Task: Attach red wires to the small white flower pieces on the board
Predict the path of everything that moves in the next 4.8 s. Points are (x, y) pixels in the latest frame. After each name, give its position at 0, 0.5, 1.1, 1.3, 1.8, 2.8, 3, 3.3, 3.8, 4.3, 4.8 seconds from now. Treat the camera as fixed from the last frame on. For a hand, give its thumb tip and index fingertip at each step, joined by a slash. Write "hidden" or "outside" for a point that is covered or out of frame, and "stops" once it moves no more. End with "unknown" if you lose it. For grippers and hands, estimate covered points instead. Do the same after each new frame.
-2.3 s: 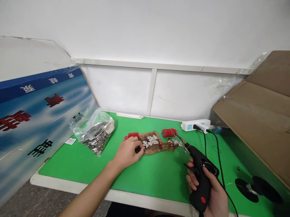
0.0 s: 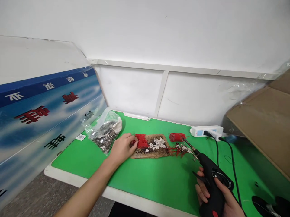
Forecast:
black soldering gun: (212, 177) (211, 175) (210, 174) (210, 174) (210, 174) (209, 173) (209, 174) (209, 174) (195, 172) (183, 170) (183, 170)
short red wire: (137, 142) (134, 143) (141, 153) (141, 153) (141, 152) (142, 152) (142, 153) stops
left hand: (136, 142)/(136, 143) (135, 142)/(133, 147) (140, 154)/(139, 155) (139, 153)/(139, 155) (139, 152)/(139, 154) (141, 152)/(140, 154) (140, 153)/(140, 155) (140, 153)/(139, 155) (138, 155)/(136, 156) stops

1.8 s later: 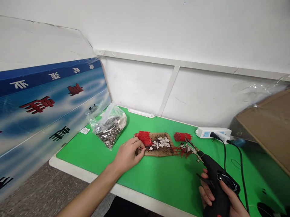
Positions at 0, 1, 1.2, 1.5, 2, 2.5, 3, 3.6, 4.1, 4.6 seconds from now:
black soldering gun: (217, 177) (216, 176) (216, 176) (215, 177) (201, 173) (188, 170) stops

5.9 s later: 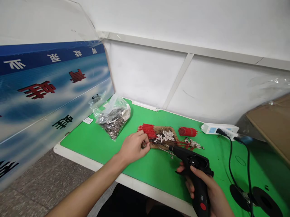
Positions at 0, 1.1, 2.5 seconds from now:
black soldering gun: (196, 164) (224, 176) (228, 176)
left hand: (147, 144)/(146, 145) (149, 143)/(146, 145) (168, 134)/(168, 133)
right hand: (190, 165)/(180, 164) (227, 179)/(211, 169) (232, 179)/(214, 169)

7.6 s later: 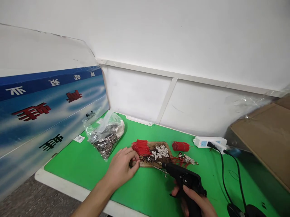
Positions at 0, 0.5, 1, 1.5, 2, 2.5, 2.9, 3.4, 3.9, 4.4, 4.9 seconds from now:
black soldering gun: hidden (185, 182) (187, 183) (187, 183) (187, 183) (186, 183) (186, 183) (186, 183) (187, 184) (187, 185) (200, 187)

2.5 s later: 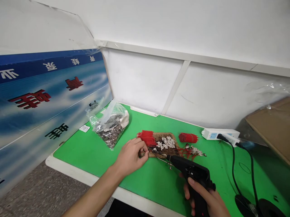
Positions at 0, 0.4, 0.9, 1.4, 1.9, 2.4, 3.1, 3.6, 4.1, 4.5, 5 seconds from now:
black soldering gun: (194, 174) (194, 174) (194, 174) (195, 175) (195, 176) (211, 179) (227, 185) (234, 190) (237, 189) (230, 186) (232, 186)
small white flower piece: (151, 151) (151, 151) (151, 151) (151, 151) (151, 151) (151, 151) (161, 156) (167, 161) (218, 164) hidden hidden
short red wire: (149, 151) (149, 151) (149, 151) (149, 151) (149, 151) (149, 151) (149, 151) (149, 151) (192, 152) hidden hidden
left hand: (146, 153)/(145, 154) (146, 152)/(145, 153) (147, 152)/(145, 154) (147, 152)/(145, 153) (146, 153)/(145, 153) (147, 152)/(145, 153) (148, 152)/(146, 153) (150, 152)/(146, 153) (189, 155)/(187, 155) (168, 137)/(166, 137) (174, 146)/(176, 145)
right hand: (189, 175)/(181, 180) (188, 176)/(179, 187) (189, 176)/(182, 183) (188, 175)/(180, 178) (189, 175)/(180, 176) (210, 180)/(195, 175) (231, 184)/(213, 175) (240, 188)/(218, 178) (241, 190)/(222, 178) (235, 187)/(217, 175) (235, 186)/(216, 175)

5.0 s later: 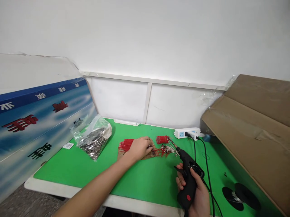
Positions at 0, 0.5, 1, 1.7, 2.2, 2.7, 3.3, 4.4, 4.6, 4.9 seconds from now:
black soldering gun: (189, 169) (189, 169) (188, 169) (187, 167) (185, 167) (185, 167) (185, 167) (180, 167) stops
small white flower piece: (151, 146) (145, 150) (138, 152) (128, 153) stops
short red wire: hidden hidden hidden (127, 144) (125, 145) (132, 151) (132, 155) stops
left hand: (150, 148)/(152, 148) (142, 152)/(143, 151) (137, 155)/(136, 156) (127, 146)/(127, 144) (125, 145)/(125, 147) (131, 151)/(128, 155) (131, 157)/(131, 157) stops
right hand: (190, 169)/(180, 164) (189, 169)/(180, 165) (188, 169)/(180, 165) (188, 168)/(179, 165) (186, 167)/(178, 165) (184, 166)/(176, 165) (184, 167)/(177, 165) (179, 169)/(172, 167) (179, 170)/(172, 167) (175, 171)/(169, 168)

